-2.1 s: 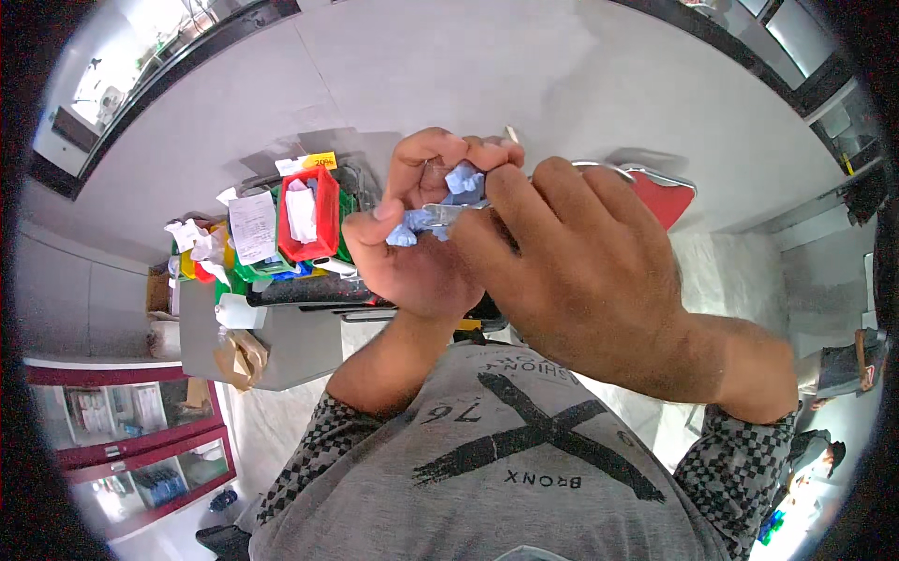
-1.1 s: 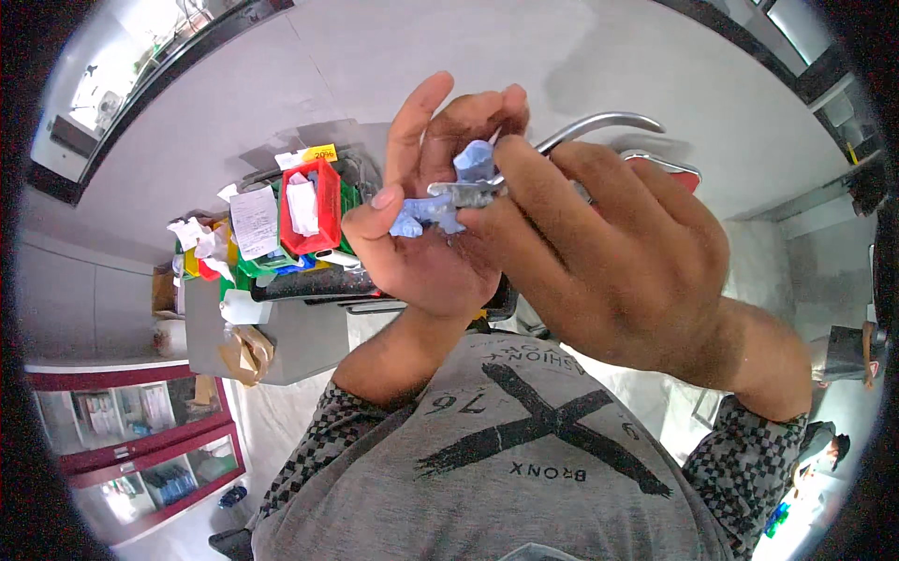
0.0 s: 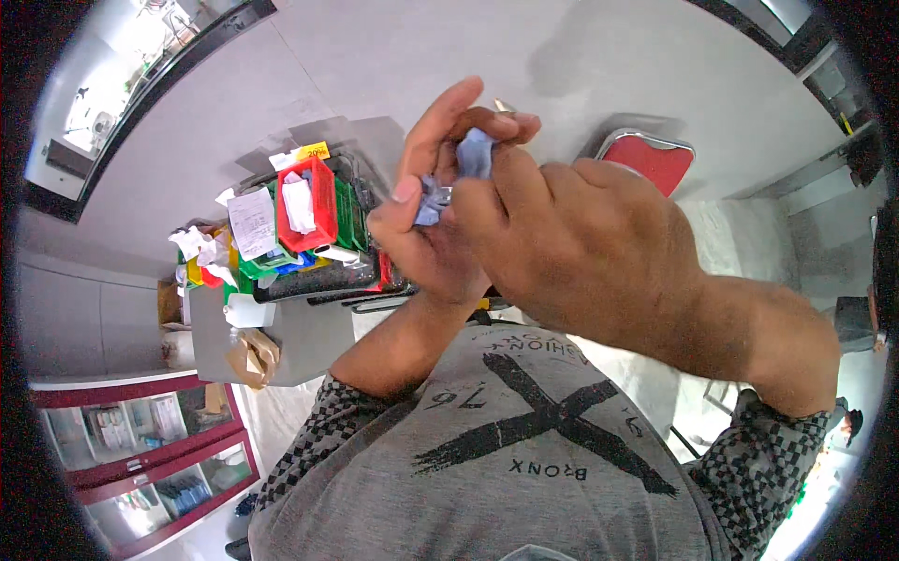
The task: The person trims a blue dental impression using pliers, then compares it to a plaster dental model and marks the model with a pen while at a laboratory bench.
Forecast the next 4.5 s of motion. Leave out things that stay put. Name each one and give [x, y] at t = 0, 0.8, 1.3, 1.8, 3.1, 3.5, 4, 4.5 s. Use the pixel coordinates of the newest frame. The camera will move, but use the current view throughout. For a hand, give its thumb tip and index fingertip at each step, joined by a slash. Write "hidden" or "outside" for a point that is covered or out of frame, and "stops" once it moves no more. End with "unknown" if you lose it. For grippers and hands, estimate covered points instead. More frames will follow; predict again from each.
blue horseshoe-shaped dental impression: [457, 180] [461, 150] [450, 138] [429, 110] [399, 169] [378, 156] [438, 174] [416, 167]
metal pliers: [444, 195] [637, 210] [568, 231] [535, 209] [479, 193] [480, 187] [526, 158] [515, 181]
left hand: [375, 190]/[461, 79] [404, 144]/[475, 87] [410, 125]/[443, 114] [389, 105]/[438, 77] [310, 204]/[418, 124] [293, 172]/[366, 102] [399, 126]/[454, 67] [329, 125]/[396, 73]
right hand: [501, 217]/[514, 203] [650, 229]/[630, 221] [581, 222]/[562, 247] [550, 205]/[531, 230] [510, 196]/[493, 227] [508, 201]/[502, 230] [537, 174]/[548, 176] [522, 219]/[560, 214]

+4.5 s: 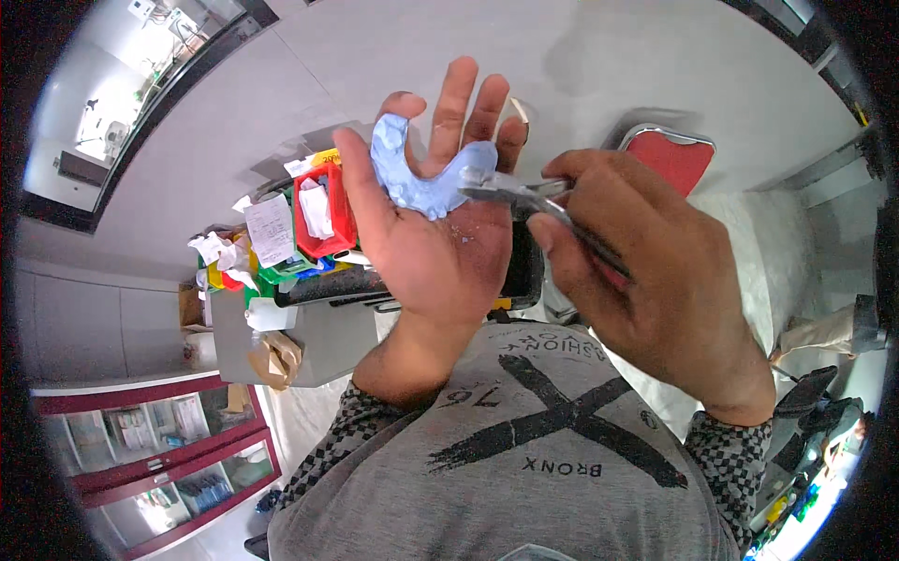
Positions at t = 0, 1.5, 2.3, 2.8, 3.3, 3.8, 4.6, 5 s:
blue horseshoe-shaped dental impression: [428, 185] [420, 258] [426, 263] [427, 254] [433, 236] [442, 213] [441, 186] [404, 188]
metal pliers: [534, 199] [465, 252] [497, 252] [453, 249] [612, 172] [595, 172] [621, 130] [555, 235]
left hand: [336, 144]/[402, 86] [295, 267]/[359, 229] [316, 277]/[384, 238] [317, 278]/[384, 246] [329, 187]/[397, 172] [329, 166]/[379, 88] [379, 143]/[468, 99] [385, 134]/[478, 137]
right hand: [541, 240]/[581, 234] [478, 293]/[524, 283] [516, 287]/[555, 274] [487, 290]/[523, 274] [618, 209]/[646, 242] [615, 221]/[611, 225] [635, 148]/[629, 184] [573, 235]/[579, 262]

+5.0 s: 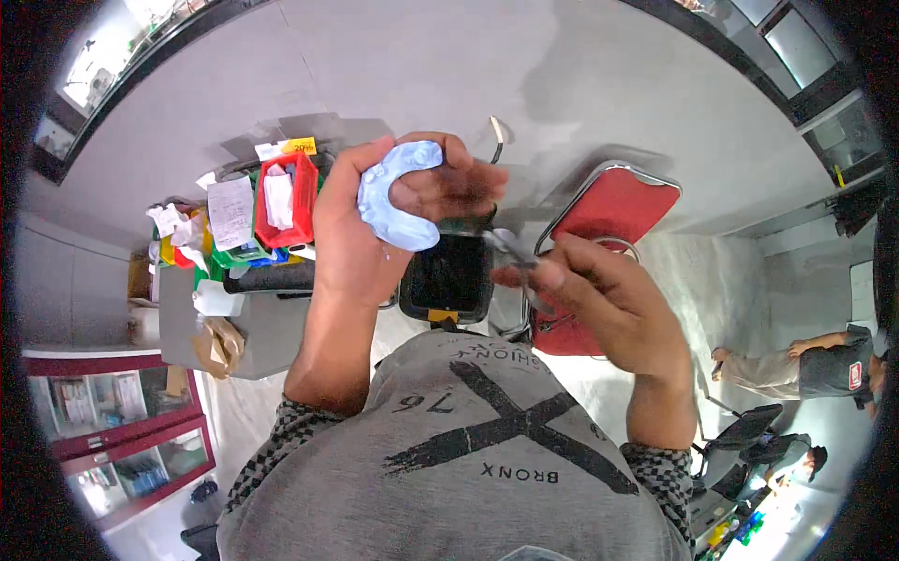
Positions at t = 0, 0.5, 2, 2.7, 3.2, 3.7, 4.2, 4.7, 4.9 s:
blue horseshoe-shaped dental impression: [382, 194] [386, 211] [405, 210] [454, 236] [479, 244] [481, 190] [453, 191] [435, 193] [430, 192]
metal pliers: [523, 261] [469, 224] [511, 262] [543, 284] [604, 235] [549, 244] [537, 221] [505, 270] [488, 266]
left hand: [372, 135]/[465, 155] [370, 148]/[460, 174] [409, 190]/[437, 166] [436, 214]/[438, 196] [462, 211]/[465, 198] [407, 185]/[460, 161] [377, 203]/[445, 133] [370, 176]/[433, 136] [351, 173]/[408, 135]
right hand: [542, 264]/[541, 289] [483, 235]/[498, 265] [527, 258]/[526, 301] [548, 288]/[530, 297] [613, 254]/[592, 255] [552, 259]/[580, 259] [548, 245]/[586, 244] [505, 278]/[520, 280] [497, 278]/[500, 274]

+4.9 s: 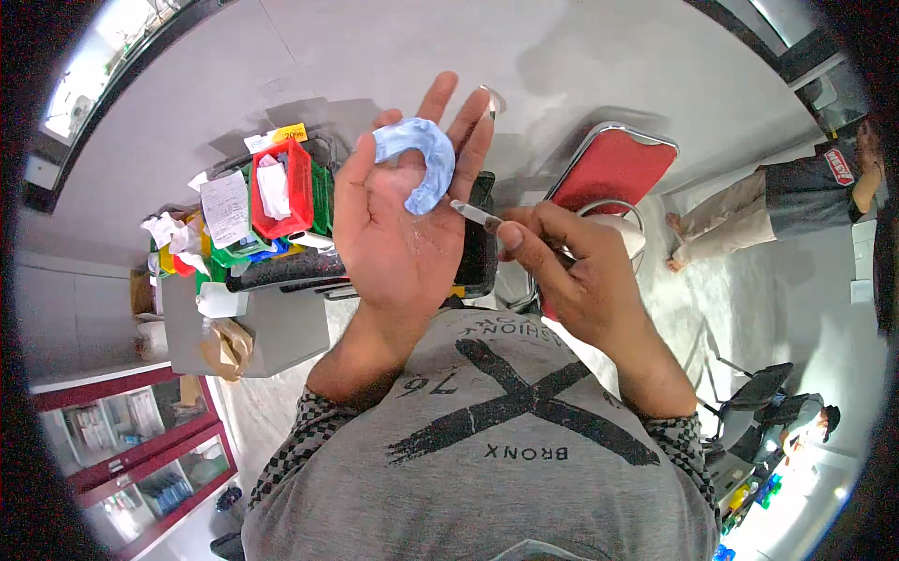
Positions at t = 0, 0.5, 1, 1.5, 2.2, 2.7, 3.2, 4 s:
blue horseshoe-shaped dental impression: [428, 151] [411, 149] [435, 157] [424, 140] [416, 148] [416, 159] [419, 156] [422, 148]
metal pliers: [494, 224] [489, 179] [517, 146] [529, 177] [545, 164] [533, 166] [548, 165] [546, 152]
left hand: [346, 141]/[402, 97] [338, 169]/[367, 116] [429, 172]/[430, 107] [404, 157]/[433, 92] [331, 166]/[436, 101] [336, 184]/[437, 114] [348, 155]/[451, 118] [350, 172]/[434, 90]
right hand: [505, 235]/[507, 233] [453, 219]/[468, 211] [466, 201]/[487, 159] [528, 202]/[543, 205] [543, 194]/[589, 188] [542, 206]/[587, 188] [558, 191]/[606, 178] [546, 182]/[601, 175]

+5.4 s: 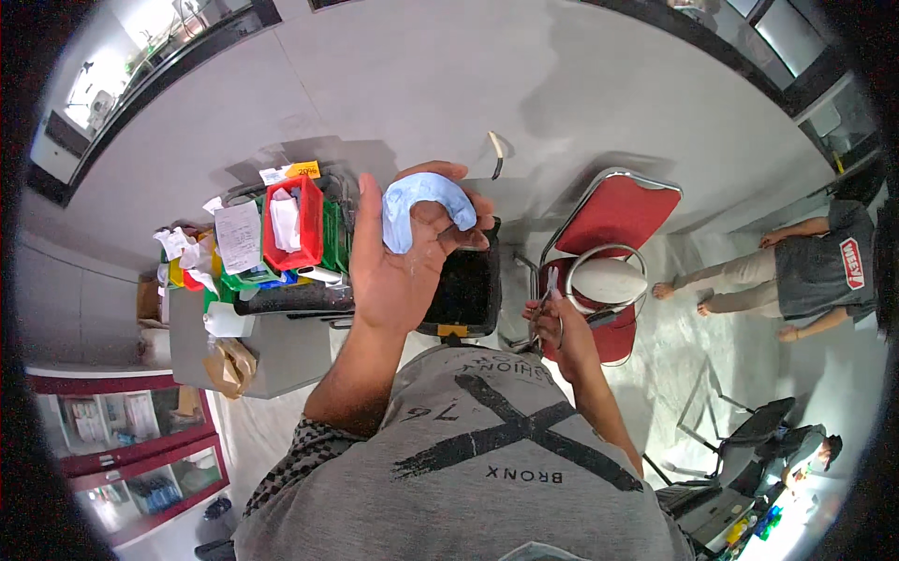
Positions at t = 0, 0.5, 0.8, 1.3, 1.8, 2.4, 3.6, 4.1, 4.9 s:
blue horseshoe-shaped dental impression: [421, 195] [421, 188] [417, 190] [441, 179] [607, 362] outside outside outside outside
metal pliers: [548, 302] [544, 283] [511, 313] [562, 397] [553, 445] outside outside outside outside
left hand: [352, 179]/[454, 171] [360, 178]/[455, 169] [351, 180]/[441, 163] [395, 153]/[474, 158] [641, 385]/[646, 409] outside outside outside outside
right hand: [558, 292]/[536, 303] [547, 282]/[535, 293] [512, 314]/[511, 331] [555, 398]/[558, 405] [537, 439]/[536, 441] outside outside outside outside

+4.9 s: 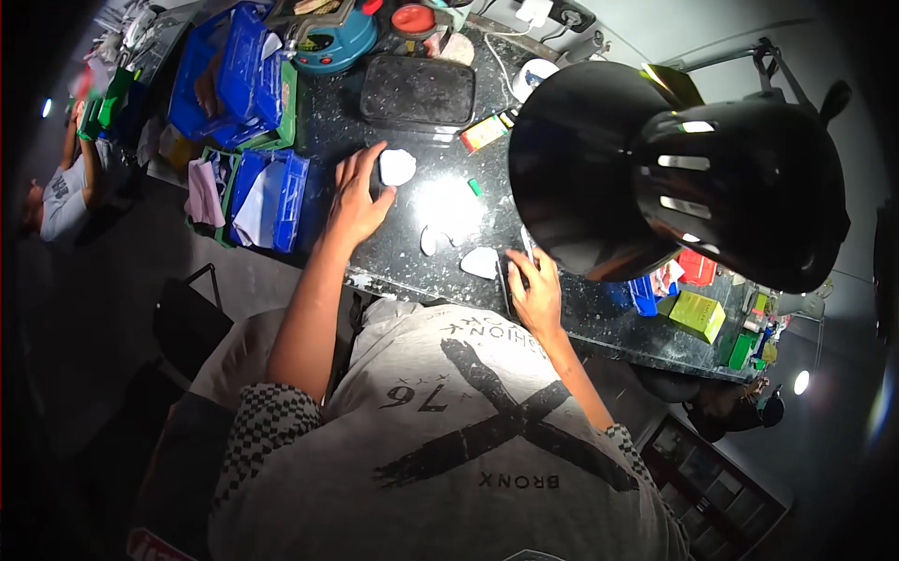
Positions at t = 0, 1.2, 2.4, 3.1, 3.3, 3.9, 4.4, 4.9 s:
blue horseshoe-shaped dental impression: [437, 234] [437, 234] [437, 234] [437, 234] [437, 234] [423, 218] [445, 210] [445, 215]
metal pliers: [525, 252] [550, 267] stops
white plaster dental model: [398, 167] [395, 233] [393, 246] [375, 245] [375, 246] [374, 245] [409, 248] [406, 252]
left hand: [389, 190]/[383, 150] [393, 240]/[368, 208] [400, 244]/[389, 228] [363, 236]/[376, 223] [356, 230]/[376, 222] [351, 225]/[374, 221] [404, 246]/[403, 237] [401, 251]/[402, 238]
right hand: [512, 269]/[512, 254] [519, 276]/[522, 255] [513, 278]/[515, 262] [471, 279]/[477, 244] [472, 283]/[481, 244] [439, 242]/[450, 216] [463, 229]/[473, 215] [467, 233]/[475, 218]

